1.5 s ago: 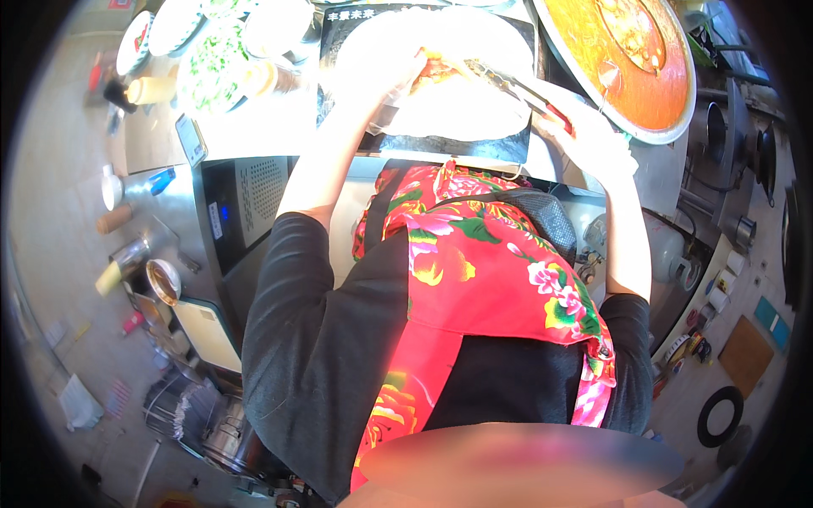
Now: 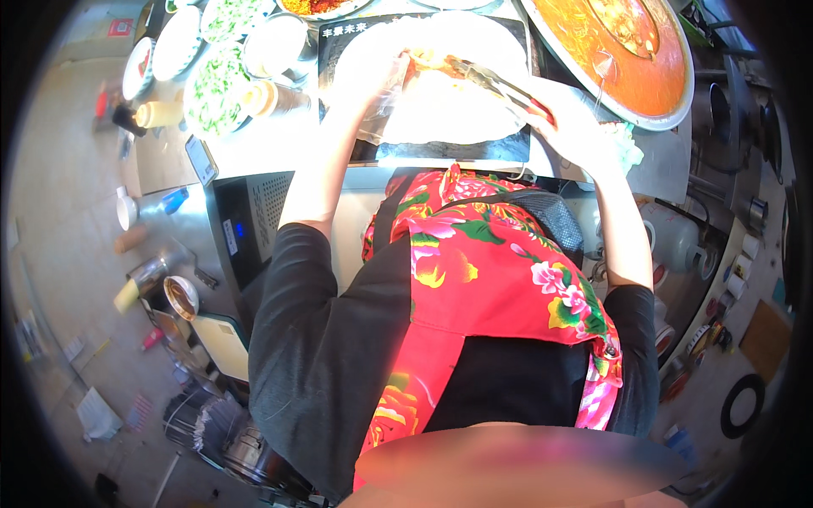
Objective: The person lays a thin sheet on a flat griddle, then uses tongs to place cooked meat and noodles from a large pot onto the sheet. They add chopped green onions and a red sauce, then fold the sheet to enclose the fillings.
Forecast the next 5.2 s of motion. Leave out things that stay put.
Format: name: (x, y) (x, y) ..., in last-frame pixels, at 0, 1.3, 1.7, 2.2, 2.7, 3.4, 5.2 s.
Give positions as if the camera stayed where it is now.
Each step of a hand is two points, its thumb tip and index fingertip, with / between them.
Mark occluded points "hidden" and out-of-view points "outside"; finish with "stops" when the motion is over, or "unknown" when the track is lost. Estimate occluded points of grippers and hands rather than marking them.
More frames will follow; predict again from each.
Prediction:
metal tongs with red grips: (500, 89) (479, 96) (472, 105) (462, 107) (479, 103) (491, 99) (589, 31)
pieces of orange cooked meat: (432, 62) (433, 73) (438, 78) (438, 76) (430, 80) (436, 77) (417, 80)
left hand: (408, 53)/(404, 46) (401, 51)/(391, 35) (405, 62)/(405, 42) (398, 58)/(400, 37) (413, 68)/(412, 44) (429, 69)/(417, 52) (556, 139)/(552, 136)
right hand: (527, 112)/(526, 83) (505, 125)/(511, 94) (499, 130)/(505, 100) (487, 137)/(488, 98) (503, 135)/(509, 106) (519, 132)/(526, 104) (610, 33)/(614, 21)

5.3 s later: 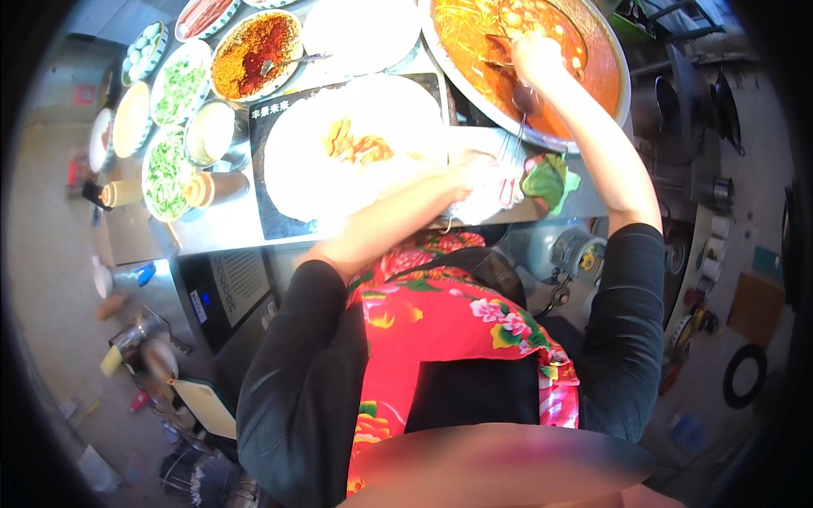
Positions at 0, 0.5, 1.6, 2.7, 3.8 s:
metal tongs with red grips: (507, 51) (549, 14) outside (516, 5) (491, 92)
long-handled skimmer ladle: (518, 132) (526, 124) (466, 59) (472, 54) (455, 117)
portion of cooked noodles: hidden (517, 11) (483, 11) (482, 10) (468, 61)
left hand: (502, 175)/(503, 181) (490, 178)/(484, 171) (477, 112)/(475, 122) (474, 104)/(475, 102) (434, 155)/(435, 159)
right hand: (518, 48)/(522, 40) (575, 25)/(570, 17) outside (550, 3)/outside (504, 128)/(517, 97)

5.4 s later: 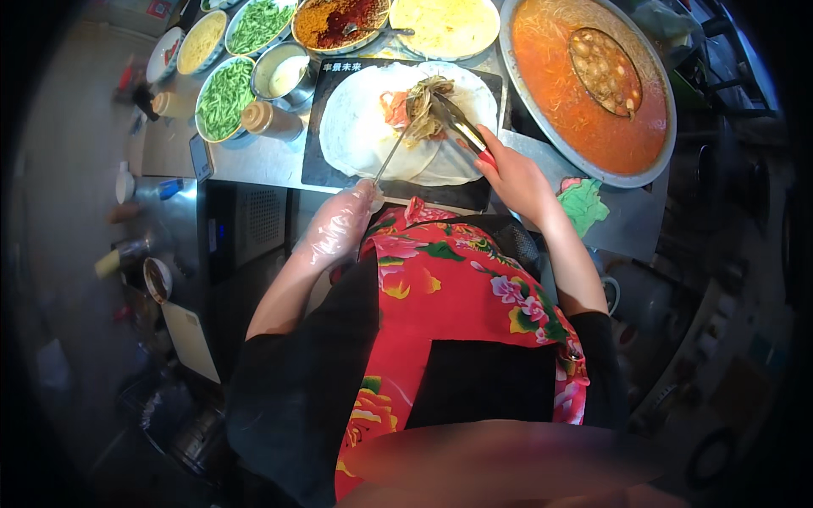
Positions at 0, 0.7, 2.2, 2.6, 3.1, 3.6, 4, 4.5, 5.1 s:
metal tongs with red grips: (462, 127) (453, 119) (537, 81) (588, 83) (455, 6) (485, 8) (522, 31) (491, 121) (464, 36)
long-handled skimmer ladle: (396, 146) (372, 148) hidden (473, 93) (475, 107) stops
portion of cooked noodles: (428, 109) (403, 123) stops
left hand: (374, 183)/(382, 186) (358, 196)/(355, 193) (371, 175)/(381, 173) (500, 150)/(503, 158) (501, 179)/(504, 168) (402, 192)/(415, 185) (385, 175)/(398, 169) (388, 173)/(401, 170) (363, 175)/(377, 169)
right hand: (489, 157)/(493, 122) (480, 135)/(470, 115) (573, 129)/(571, 88) (602, 108)/(606, 80) (478, 0)/outside (508, 15)/outside (545, 59)/(542, 33) (508, 152)/(514, 117) (504, 67)/(488, 30)

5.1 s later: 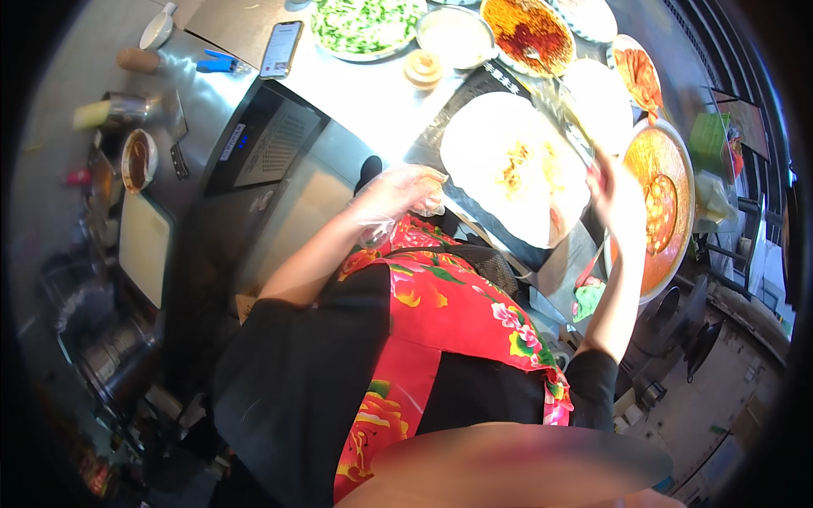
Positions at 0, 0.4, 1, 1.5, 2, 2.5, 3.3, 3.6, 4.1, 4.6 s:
metal tongs with red grips: (578, 133) (563, 4) (606, 25) (568, 229) (623, 150) (610, 163) stops
squeeze bottle of brown sauce: (423, 72) (423, 72) (423, 72) (423, 72) (423, 72) (423, 72) (517, 193) (564, 184) (616, 220) (638, 196)
portion of sliced green vegetables: hidden outside (559, 86) (555, 191) (547, 205) stops
left hand: (437, 185)/(444, 183) (413, 178)/(425, 165) (410, 145)/(419, 145) (456, 173)/(465, 174) (441, 186)/(445, 186) (432, 88)/(445, 81) (520, 201)/(533, 186) (535, 191)/(546, 189) (427, 155)/(438, 153) (432, 170)/(436, 165)
right hand: (587, 173)/(596, 140) (569, 19)/(588, 17) (608, 47)/(623, 39) (568, 258)/(582, 242) (613, 170)/(627, 165) (499, 140)/(473, 157) (546, 179)/(522, 160) (584, 190)/(559, 159) (596, 209)/(616, 199) (620, 177)/(640, 181)

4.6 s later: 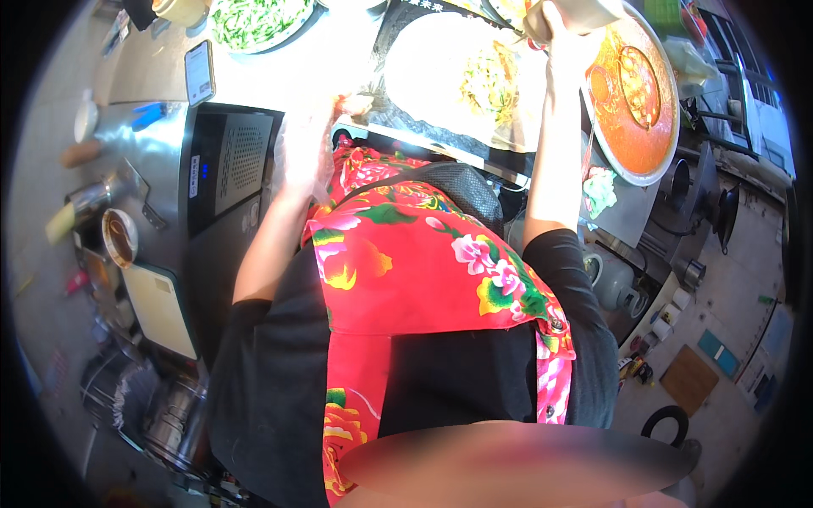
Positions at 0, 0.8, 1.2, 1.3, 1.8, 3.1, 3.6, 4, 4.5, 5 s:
squeeze bottle of brown sauce: (574, 13) (318, 25) (305, 6) stops
white spoon: hidden outside outside outside (513, 59) hidden hidden hidden hidden hidden
metal spoon: outside outside outside outside hidden outside outside outside (509, 66) outside
left hand: (327, 104)/(333, 96) (328, 31)/(344, 26) (297, 56)/(313, 50) (292, 60)/(307, 56) (262, 74)/(278, 73) (244, 96)/(258, 94) (257, 82)/(272, 81) (258, 89)/(272, 87) (291, 74)/(303, 76) (267, 92)/(281, 91)
right hand: (546, 5)/(576, 3) outside outside outside (520, 54)/(522, 47) outside outside outside (527, 96)/(532, 87) (478, 11)/outside

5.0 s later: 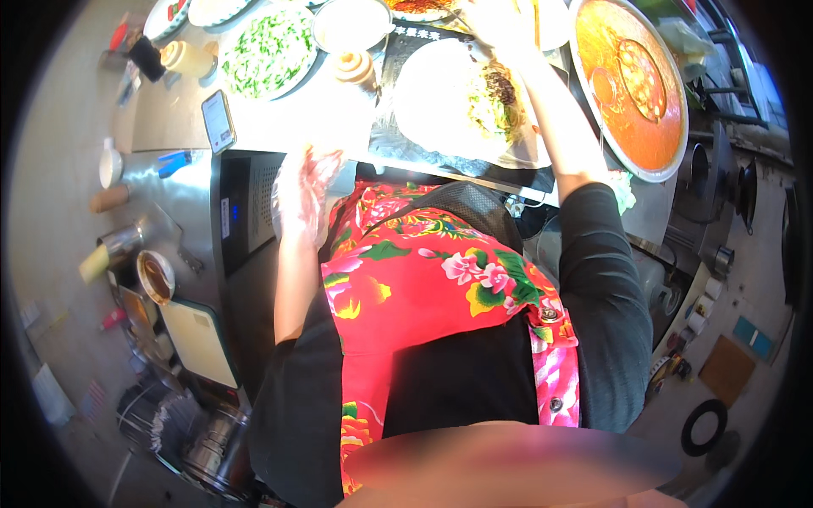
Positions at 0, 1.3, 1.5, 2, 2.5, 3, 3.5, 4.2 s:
metal tongs with red grips: (535, 20) (486, 110) (484, 87) (452, 83) (471, 73) (507, 76) (504, 109) (532, 113)
portion of sliced green vegetables: (494, 102) (448, 104) (445, 102) (449, 103) (445, 101) (460, 100) (458, 107) (472, 105)
left hand: (302, 147)/(316, 144) (335, 147)/(348, 144) (351, 151)/(366, 150) (389, 132)/(401, 130) (386, 117)/(398, 120) (409, 128)/(423, 127) (412, 125)/(424, 125) (415, 121)/(426, 122)
right hand: (492, 36)/(497, 14) (514, 129)/(517, 106) (511, 117)/(519, 103) (508, 128)/(507, 99) (513, 109)/(514, 86) (528, 119)/(527, 92) (532, 145)/(532, 117) (553, 148)/(550, 120)

